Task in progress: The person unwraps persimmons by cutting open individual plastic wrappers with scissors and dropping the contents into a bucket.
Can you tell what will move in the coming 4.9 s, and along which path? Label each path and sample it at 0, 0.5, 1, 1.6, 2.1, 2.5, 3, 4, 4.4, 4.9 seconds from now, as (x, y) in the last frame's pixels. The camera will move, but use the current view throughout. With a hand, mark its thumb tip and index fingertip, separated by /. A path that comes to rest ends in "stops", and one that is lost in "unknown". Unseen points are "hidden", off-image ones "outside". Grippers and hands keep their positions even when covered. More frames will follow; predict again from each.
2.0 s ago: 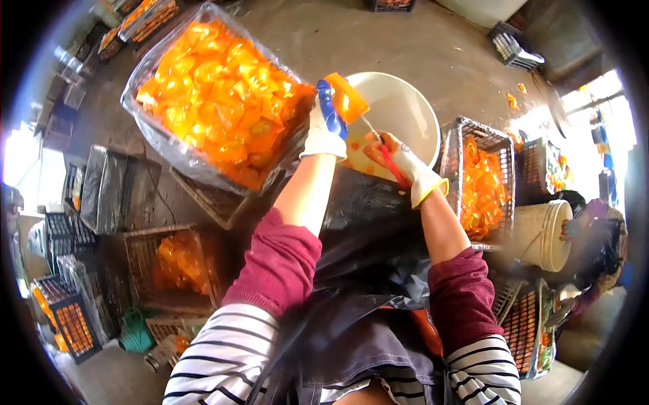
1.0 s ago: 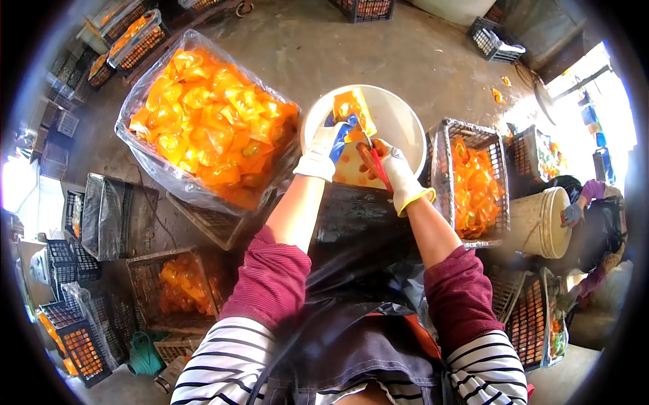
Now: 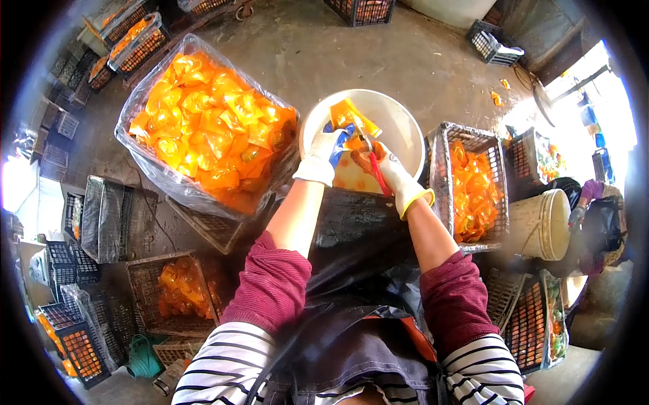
red-handled scissors: (371, 155) (373, 154) (372, 156) (375, 155) (391, 146) (428, 148) (417, 147) (424, 141) (432, 138) (536, 168)
orange wrapped persimmon packet: (354, 122) (363, 128) (361, 130) (363, 129) (389, 113) hidden hidden hidden hidden hidden
brown crate partly filled with orange packets: (174, 292) (174, 292) (174, 292) (174, 292) (174, 292) (174, 292) (173, 291) (149, 289) stops
left hand: (356, 132)/(346, 123) (360, 139)/(353, 128) (351, 122)/(347, 124) (357, 131)/(351, 123) (306, 134)/(307, 127) (208, 247)/(194, 242) (213, 296)/(203, 293) (197, 249)/(184, 243) (248, 244)/(227, 225) (248, 218)/(243, 212)
right hand: (360, 150)/(357, 141) (364, 155)/(361, 151) (363, 159)/(359, 151) (377, 148)/(369, 148) (383, 130)/(381, 128) (456, 138)/(430, 129) (429, 129)/(411, 131) (416, 132)/(407, 131) (438, 130)/(427, 120) (542, 154)/(539, 142)

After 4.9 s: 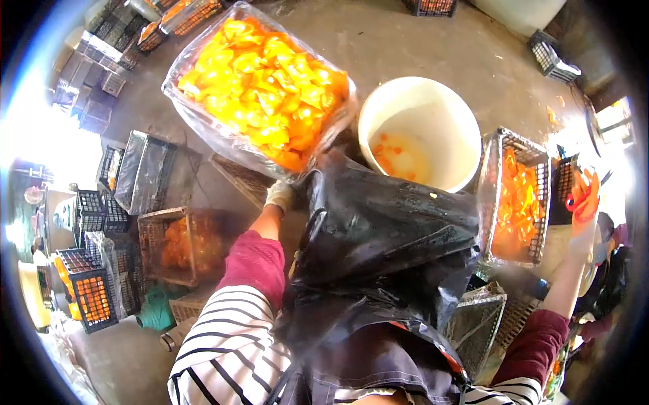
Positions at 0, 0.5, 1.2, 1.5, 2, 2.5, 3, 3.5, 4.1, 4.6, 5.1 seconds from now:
red-handled scissors: (584, 194) (568, 273) (487, 158) (419, 116) (493, 235) hidden hidden hidden hidden hidden hidden
white plastic bucket: (420, 136) (420, 136) (416, 127) (349, 106) (322, 87) stops
plastic-lined crate full of orange packets: (261, 89) (215, 78) (214, 76) (214, 76) (214, 76) (214, 76) (214, 76) (214, 76) (214, 76) (214, 76) (201, 82)
nearly empty brown crate: (248, 180) (238, 143) (220, 150) (220, 150) (220, 150) (220, 150) (220, 150) (220, 150) (220, 150) (220, 150) (212, 148)
yellow crate stool: (287, 277) (287, 277) (287, 277) (287, 277) (287, 277) (288, 272) (244, 277) (254, 292) (224, 256) (227, 219) (227, 219)
left hand: (292, 187)/(288, 181) (250, 171)/(228, 156) (368, 109)/(363, 109) (297, 86)/(299, 87) (289, 228)/(290, 229) (305, 257)/(309, 267) (287, 242)/(291, 251) (290, 244)/(294, 251) (267, 226)/(271, 229) (205, 175)/(210, 179) (213, 158)/(207, 165)
right hand: (592, 181)/(591, 168) (573, 260)/(579, 250) (478, 134)/(470, 135) (406, 105)/(404, 111) (492, 226)/(481, 233) (460, 235)/(452, 248) (444, 212)/(436, 223) (443, 224)/(435, 234) (416, 201)/(410, 211) (408, 196)/(403, 205) (413, 200)/(408, 208)

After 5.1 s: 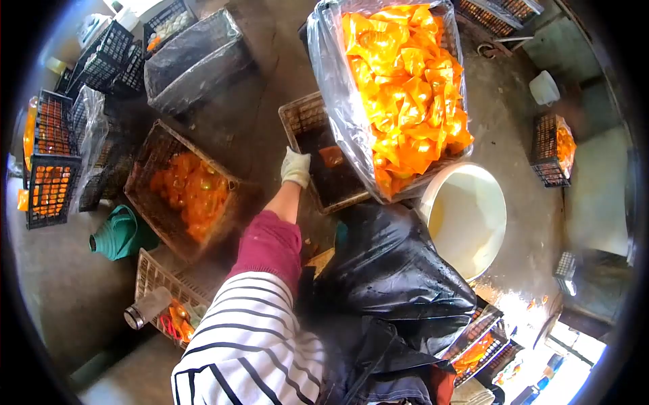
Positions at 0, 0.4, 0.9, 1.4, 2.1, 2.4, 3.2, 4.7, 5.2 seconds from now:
red-handled scissors: hidden hidden hidden (436, 367) hidden hidden (426, 336) hidden (480, 280)
white plastic bucket: (464, 220) (464, 220) (464, 220) (464, 220) (464, 220) (464, 220) (464, 220) (461, 207) (462, 164)
plastic-lined crate full of orange packets: (398, 93) (375, 96) (338, 93) (328, 76) (328, 62) stops
nearly empty brown crate: (327, 154) (316, 170) (301, 197) (284, 179) (301, 161) stops
yellow crate stool: (318, 263) (318, 263) (318, 263) (318, 263) (276, 312) hidden hidden hidden hidden
left hand: (309, 153)/(291, 147) (300, 172)/(286, 165) (277, 185)/(269, 184) (260, 154)/(254, 153) (311, 279)/(310, 275) (301, 273)/(297, 268) (419, 156)/(422, 139) (444, 165)/(446, 157) (441, 162)/(433, 158)
right hand: (432, 331)/(423, 331) (433, 338)/(424, 337) (435, 348)/(428, 346) (442, 359)/(434, 362) (415, 352)/(409, 352) (404, 337)/(396, 336) (436, 331)/(429, 327) (485, 240)/(483, 237) (481, 273)/(479, 266)

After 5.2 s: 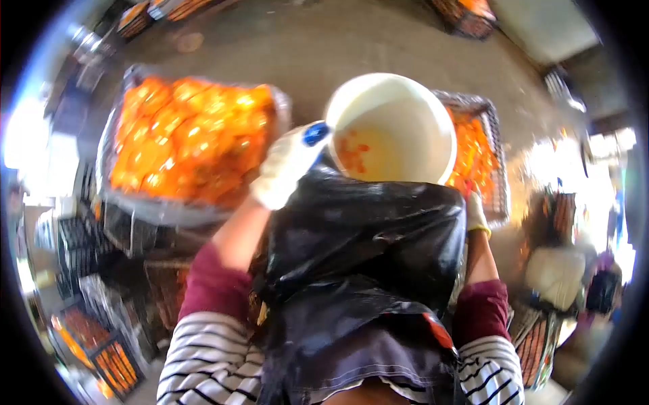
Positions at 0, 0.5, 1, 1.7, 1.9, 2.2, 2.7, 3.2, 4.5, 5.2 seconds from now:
red-handled scissors: (471, 186) (486, 185) (445, 117) (392, 102) (402, 110) (398, 116) (378, 120) (370, 122) (374, 117) (382, 117)
orange wrapped persimmon packet: hidden hidden hidden hidden (112, 148) (258, 91) (300, 79) (331, 80) (358, 81) (366, 84)
left hand: (319, 136)/(315, 136) (292, 134)/(294, 132) (214, 121)/(205, 113) (152, 156)/(124, 145) (127, 138)/(123, 132) (241, 77)/(253, 73) (289, 68)/(300, 65) (310, 65)/(322, 66) (365, 90)/(359, 84) (360, 86)/(361, 78)
right hand: (466, 179)/(460, 175) (476, 175)/(468, 170) (442, 109)/(434, 100) (381, 102)/(377, 97) (389, 107)/(387, 102) (390, 108)/(385, 108) (366, 121)/(365, 115) (357, 126)/(355, 122) (363, 110)/(361, 109) (367, 113)/(365, 115)

